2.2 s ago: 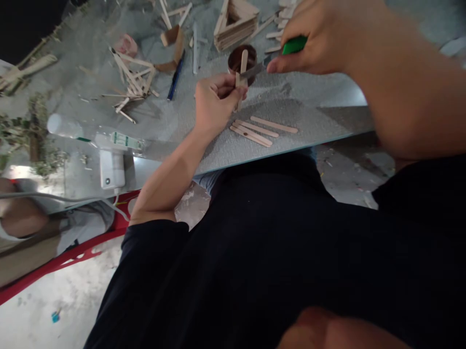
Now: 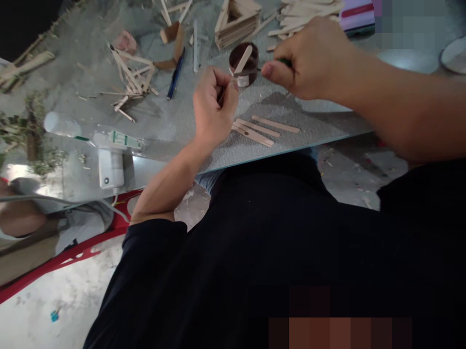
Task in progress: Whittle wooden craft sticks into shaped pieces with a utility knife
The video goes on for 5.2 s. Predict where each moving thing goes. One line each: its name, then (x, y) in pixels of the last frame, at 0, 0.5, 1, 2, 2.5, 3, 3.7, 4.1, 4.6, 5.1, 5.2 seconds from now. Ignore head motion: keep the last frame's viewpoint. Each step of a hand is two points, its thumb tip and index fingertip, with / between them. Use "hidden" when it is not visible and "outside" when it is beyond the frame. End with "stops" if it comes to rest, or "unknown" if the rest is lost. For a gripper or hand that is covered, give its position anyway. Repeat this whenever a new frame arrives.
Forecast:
green and black utility knife: (278, 64) (270, 65) (272, 62) (266, 69) (264, 71) (270, 39) (266, 48) (261, 64) (261, 66) (261, 72) (260, 72)
wooden craft stick: (241, 64) (241, 61) (235, 61) (241, 63) (242, 63) (232, 55) (242, 57) (244, 63) (241, 60) (243, 66) (243, 66)
left hand: (235, 70)/(227, 92) (234, 70)/(229, 93) (230, 67)/(225, 94) (237, 71)/(229, 98) (238, 74)/(231, 97) (229, 60)/(227, 80) (235, 53)/(247, 75) (241, 60)/(247, 80) (231, 62)/(235, 87) (232, 59)/(241, 99) (233, 60)/(240, 99)
right hand: (261, 65)/(286, 77) (252, 68)/(277, 74) (255, 65)/(281, 73) (255, 69)/(276, 81) (248, 72)/(280, 79) (269, 22)/(280, 68) (266, 45)/(265, 80) (258, 69)/(254, 73) (258, 72)/(261, 71) (258, 76)/(265, 81) (258, 77)/(265, 81)

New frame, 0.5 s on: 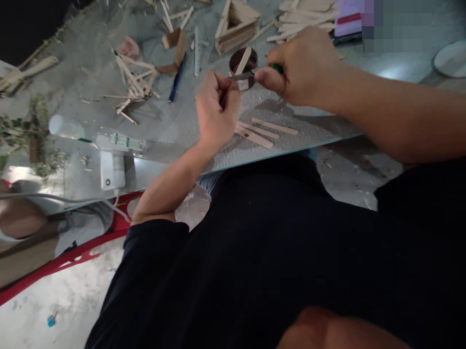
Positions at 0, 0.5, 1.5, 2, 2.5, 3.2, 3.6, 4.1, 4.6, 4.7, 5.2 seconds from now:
green and black utility knife: (269, 70) (271, 67) (265, 73) (263, 76) (269, 45) (265, 53) (261, 68) (260, 71) (260, 76) stops
wooden craft stick: (241, 66) (236, 65) (242, 68) (242, 67) (232, 60) (242, 62) (244, 67) stops
left hand: (234, 74)/(230, 96) (231, 71)/(225, 97) (237, 75)/(230, 101) (238, 78)/(232, 100) (230, 65)/(228, 84) (235, 58)/(247, 79) (241, 65)/(247, 84) (231, 66)/(235, 90) (233, 64)/(241, 102) (233, 64)/(241, 102) (237, 72)/(239, 100)
right hand: (252, 72)/(276, 78) (255, 69)/(280, 77) (255, 73)/(275, 84) (248, 76)/(279, 83) (268, 30)/(279, 72) (265, 51)/(264, 84) (258, 73)/(254, 77) (258, 76)/(261, 75) (258, 80)/(264, 84) (258, 81)/(265, 85) (258, 80)/(265, 80)

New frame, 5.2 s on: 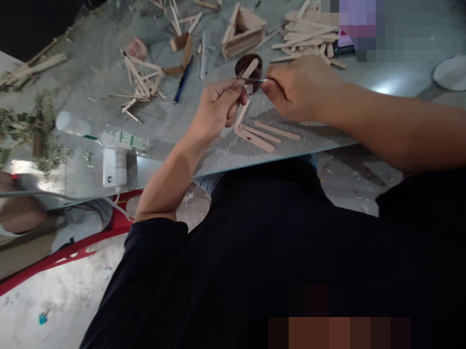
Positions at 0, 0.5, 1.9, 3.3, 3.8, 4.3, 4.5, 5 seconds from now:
green and black utility knife: (265, 80) (262, 87) (263, 84) (265, 83) (263, 86) (260, 90) (257, 89) (261, 79)
wooden craft stick: (247, 74) (250, 81) (245, 76) (242, 76) (246, 80) (250, 84) (248, 83) (244, 69)
left hand: (242, 77)/(243, 104) (246, 87)/(247, 111) (242, 81)/(244, 106) (239, 83)/(241, 107) unknown
right hand: (262, 85)/(269, 85) (259, 92)/(265, 90) (262, 89)/(269, 89) (261, 89)/(266, 88) (260, 92)/(267, 90) (257, 94)/(264, 95) (254, 93)/(261, 94) (258, 86)/(263, 93)

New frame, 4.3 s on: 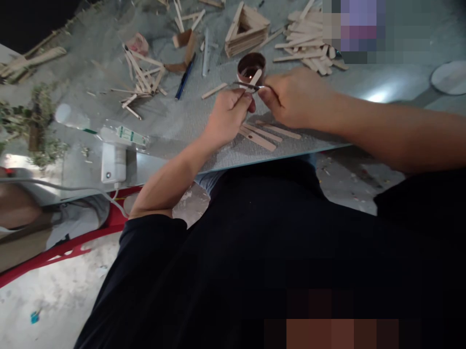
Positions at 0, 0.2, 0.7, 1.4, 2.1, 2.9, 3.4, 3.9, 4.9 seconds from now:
green and black utility knife: (262, 88) (259, 88) (264, 78) (263, 87) (259, 82) (266, 78) (264, 87) (262, 78) (266, 79)
wooden craft stick: (253, 82) (251, 81) (247, 67) (247, 78) (251, 74) (247, 68) (251, 78) (252, 68) (247, 67)
left hand: (251, 89)/(249, 112) (252, 87)/(250, 111) (243, 75)/(241, 101) (245, 84)/(245, 107) (251, 77)/(248, 104) (244, 75)/(245, 101) (250, 85)/(248, 112) (253, 74)/(248, 107) (243, 73)/(243, 101)

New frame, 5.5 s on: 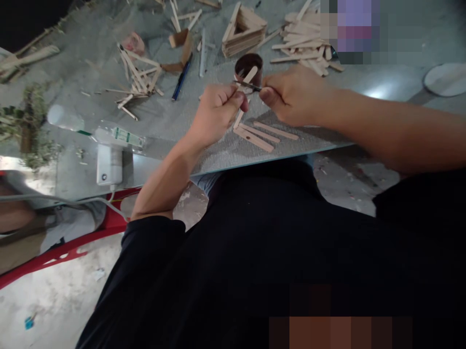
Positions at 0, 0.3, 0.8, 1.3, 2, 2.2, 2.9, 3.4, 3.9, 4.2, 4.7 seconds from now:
green and black utility knife: (262, 89) (261, 90) (275, 64) (273, 73) (276, 73) (275, 73) (276, 89) (325, 29) (337, 8) (273, 77) (271, 87)
wooden craft stick: (248, 79) (250, 82) (257, 94) (260, 104) (261, 106) (260, 105) (254, 98) (247, 91) (245, 83) stops
left hand: (243, 86)/(243, 111) (243, 90)/(242, 110) (263, 92)/(256, 119) (269, 101)/(261, 119) (265, 103)/(262, 123) (263, 102)/(263, 124) (259, 95)/(258, 112) (248, 87)/(253, 83) (246, 81)/(252, 83) (243, 77)/(249, 92) (246, 83)/(248, 99)
right hand: (257, 94)/(267, 103) (257, 95)/(265, 105) (259, 78)/(272, 93) (255, 97)/(270, 107) (260, 97)/(269, 103) (260, 95)/(269, 106) (253, 104)/(270, 98) (288, 31)/(279, 44) outside (258, 93)/(282, 86) (254, 100)/(278, 93)

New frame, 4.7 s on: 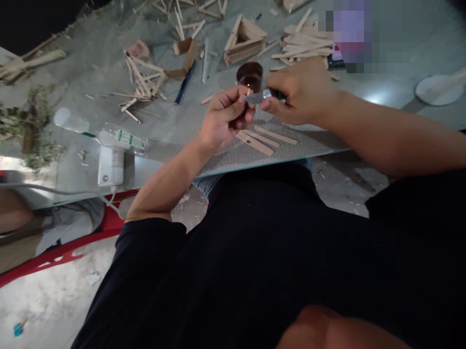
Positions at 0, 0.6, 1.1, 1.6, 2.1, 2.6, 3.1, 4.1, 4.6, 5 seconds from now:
green and black utility knife: (271, 94) (269, 99) outside outside (128, 28) outside (248, 83) (243, 80) (281, 6) (247, 78)
wooden craft stick: (246, 93) (248, 97) (246, 88) (251, 101) (238, 89) (209, 78) (217, 84) (226, 85) (234, 86) (227, 81)
left hand: (247, 90)/(249, 105) (252, 95)/(252, 111) (249, 85)/(246, 103) (255, 96)/(254, 112) (238, 85)/(239, 96) (210, 68)/(221, 89) (218, 73)/(221, 94) (230, 81)/(229, 108) (231, 77)/(230, 108) (226, 77)/(227, 101)
right hand: (255, 106)/(278, 99) (252, 112)/(276, 104) (262, 3)/(283, 9) outside (136, 50)/(146, 42) outside/(217, 0) (241, 94)/(243, 91) (231, 77)/(243, 89) (260, 18)/(270, 32) (235, 91)/(248, 88)

